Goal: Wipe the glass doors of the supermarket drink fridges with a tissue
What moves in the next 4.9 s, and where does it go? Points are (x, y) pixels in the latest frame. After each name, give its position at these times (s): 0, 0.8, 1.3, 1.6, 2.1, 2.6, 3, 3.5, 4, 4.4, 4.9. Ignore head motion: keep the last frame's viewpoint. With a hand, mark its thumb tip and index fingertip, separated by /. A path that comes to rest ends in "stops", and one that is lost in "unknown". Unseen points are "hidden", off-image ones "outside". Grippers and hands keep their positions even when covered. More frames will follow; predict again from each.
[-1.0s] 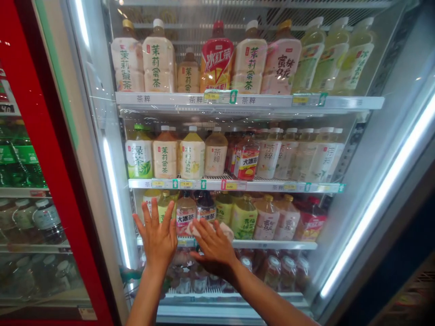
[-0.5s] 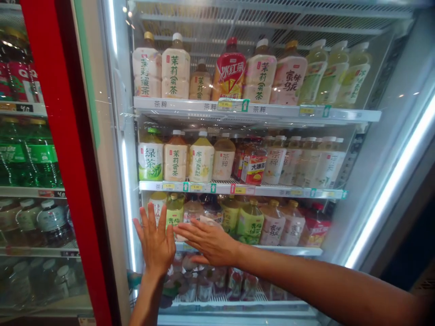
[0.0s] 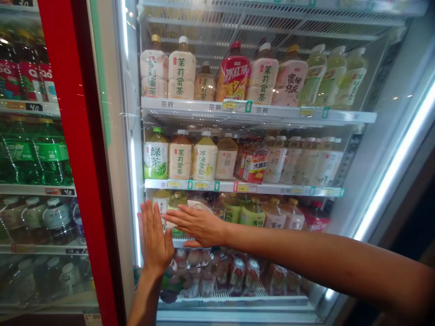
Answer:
white tissue: (197, 213) (197, 164) (223, 159) (237, 205) (274, 195) (302, 207) (320, 189) (350, 190) (422, 181) (421, 144) (386, 137)
left hand: (170, 228)/(157, 206) (167, 223)/(154, 206) (193, 220)/(184, 204) (209, 217)/(202, 202) (246, 224)/(247, 207) (254, 222)/(257, 202) (254, 219)/(260, 202) (289, 216)/(300, 193) (323, 193)/(349, 169) (312, 194)/(337, 173) (296, 175)/(322, 153)
right hand: (181, 246)/(171, 221) (174, 199)/(168, 169) (204, 193)/(194, 165) (230, 234)/(215, 213) (259, 223)/(248, 200) (278, 225)/(277, 202) (292, 199)/(313, 177) (317, 195)/(346, 174) (372, 180)/(412, 156) (370, 143)/(430, 111) (335, 143)/(389, 111)

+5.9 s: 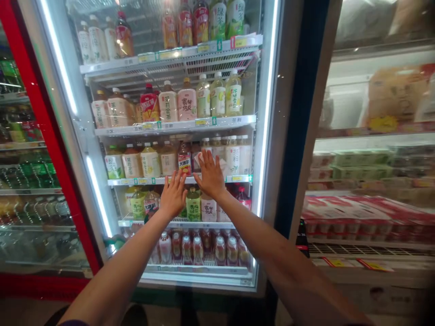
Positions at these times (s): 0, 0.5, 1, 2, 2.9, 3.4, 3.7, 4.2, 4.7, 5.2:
white tissue: (210, 164) (211, 174) (217, 171) (208, 171) (169, 144) (148, 136) (146, 126) (157, 105) (191, 116) (219, 121)
left hand: (186, 190)/(186, 174) (184, 192)/(184, 176) (184, 192)/(184, 176) (182, 192)/(184, 176) (142, 161)/(138, 143) (125, 162)/(118, 145) (120, 156)/(112, 138) (135, 141)/(126, 121) (171, 132)/(166, 110) (197, 124)/(196, 103)
right hand: (194, 176)/(197, 156) (195, 183)/(196, 165) (202, 178)/(204, 160) (190, 180)/(191, 163) (151, 156)/(154, 133) (131, 154)/(133, 131) (134, 151)/(130, 130) (146, 131)/(142, 106) (173, 128)/(176, 105) (206, 122)/(209, 99)

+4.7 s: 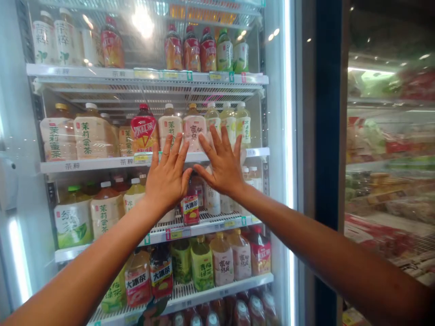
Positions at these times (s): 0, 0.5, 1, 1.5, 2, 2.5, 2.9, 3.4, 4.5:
white tissue: (223, 151) (257, 158) (283, 138) (266, 170) (235, 210) (202, 210) (187, 227) (157, 224) (127, 257)
left hand: (192, 172)/(190, 142) (227, 161)/(227, 134) unknown
right hand: (193, 166)/(198, 135) (234, 158)/(246, 130) (260, 149)/(277, 124) (244, 172)/(263, 148) (213, 205)/(226, 184) (183, 215)/(193, 192) (165, 231)/(171, 209) (134, 236)/(140, 210) (105, 261)/(104, 234)

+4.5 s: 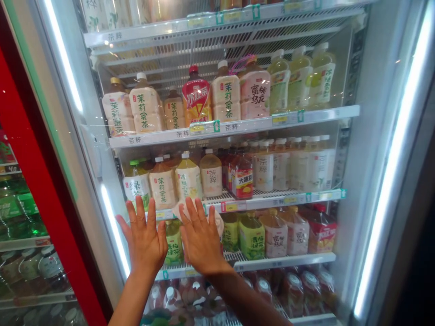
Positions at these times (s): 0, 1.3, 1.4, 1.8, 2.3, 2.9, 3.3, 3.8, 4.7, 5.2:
white tissue: (199, 220) (355, 211) (365, 206) (384, 213) (390, 198) (331, 188) (264, 183) (219, 195) (256, 161) (291, 90)
left hand: (161, 220)/(151, 201) (295, 209)/(308, 184) (299, 210)/(312, 185) (301, 210)/(310, 185) (296, 215)/(309, 191) (254, 223)/(259, 199) (215, 227)/(213, 205) (181, 228)/(170, 208) (202, 206)/(198, 181) unknown
right hand: (177, 223)/(176, 199) (319, 211)/(344, 188) (328, 206)/(356, 182) (344, 211)/(378, 189) (345, 199)/(385, 175) (291, 192)/(324, 166) (233, 199)/(254, 172) (190, 210)/(198, 183) (224, 186)/(236, 153) unknown

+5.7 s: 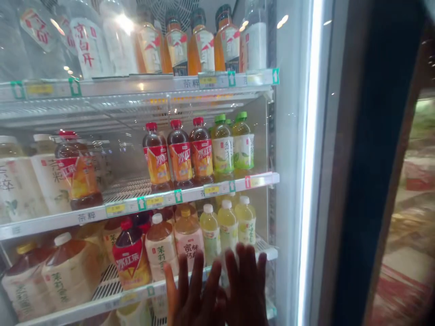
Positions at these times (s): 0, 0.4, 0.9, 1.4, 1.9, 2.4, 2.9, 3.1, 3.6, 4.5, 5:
white tissue: (225, 295) (250, 240) (172, 184) (108, 158) (28, 184) outside outside (56, 68) (147, 107) (289, 80) (242, 66)
left hand: (219, 280)/(217, 254) (211, 246)/(211, 214) (121, 249)/(99, 213) (35, 232)/outside outside outside outside outside (91, 121)/(47, 37) (173, 118)/(167, 41) (162, 141)/(157, 82)
right hand: (219, 268)/(231, 246) (217, 226)/(225, 200) (147, 204)/(143, 164) (70, 211)/(66, 154) outside outside outside (13, 137)/outside (119, 146)/(88, 62) (248, 123)/(275, 47) (192, 119)/(211, 36)

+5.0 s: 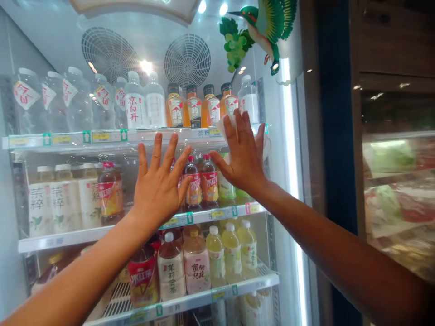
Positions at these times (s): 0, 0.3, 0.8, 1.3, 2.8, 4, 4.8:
white tissue: (243, 140) (209, 163) (191, 193) (173, 274) (287, 262) (288, 245) (114, 257)
left hand: (190, 178)/(191, 145) (166, 196)/(169, 166) (150, 229)/(148, 203) (132, 274)/(130, 248) (206, 282)/(205, 258) (168, 287)/(164, 264) (70, 294)/(68, 266)
right hand: (210, 164)/(225, 124) (180, 183)/(184, 144) (164, 217)/(167, 186) (153, 268)/(152, 241) (261, 263)/(277, 240) (251, 249)/(273, 226) (98, 265)/(102, 240)

